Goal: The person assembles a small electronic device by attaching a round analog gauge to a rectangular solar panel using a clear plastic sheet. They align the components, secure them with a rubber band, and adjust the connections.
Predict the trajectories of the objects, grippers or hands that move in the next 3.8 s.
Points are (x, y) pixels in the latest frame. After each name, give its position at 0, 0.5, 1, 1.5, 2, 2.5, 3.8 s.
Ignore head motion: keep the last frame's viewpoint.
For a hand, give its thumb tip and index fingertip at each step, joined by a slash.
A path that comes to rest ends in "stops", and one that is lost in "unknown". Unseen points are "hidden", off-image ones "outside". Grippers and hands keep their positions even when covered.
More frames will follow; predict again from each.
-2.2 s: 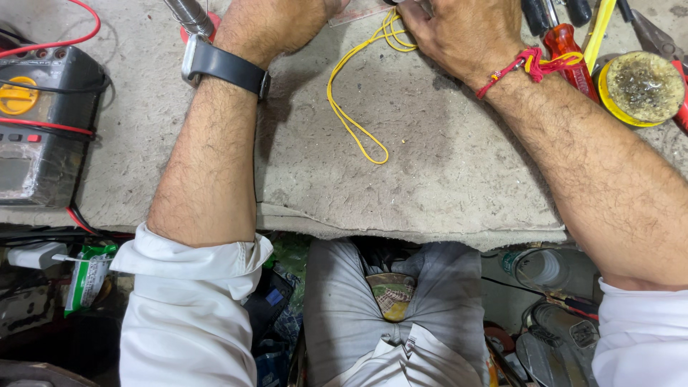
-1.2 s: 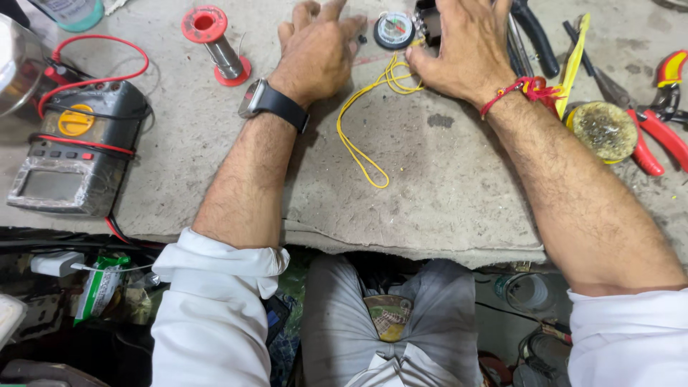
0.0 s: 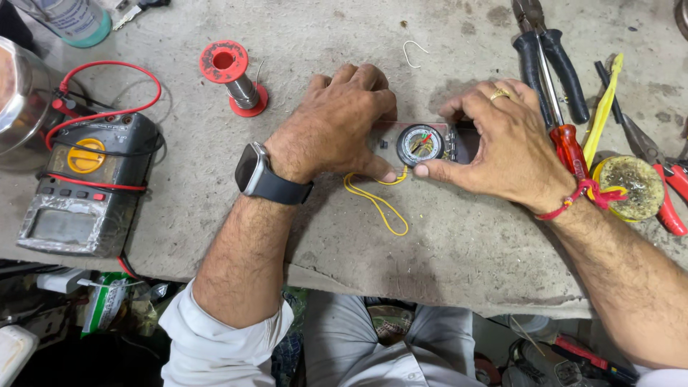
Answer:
right hand: (421, 179)/(446, 117) (415, 177)/(438, 132) (409, 174)/(428, 130) (411, 177)/(433, 127) (425, 177)/(420, 123) (415, 174)/(429, 124) (422, 174)/(430, 125)

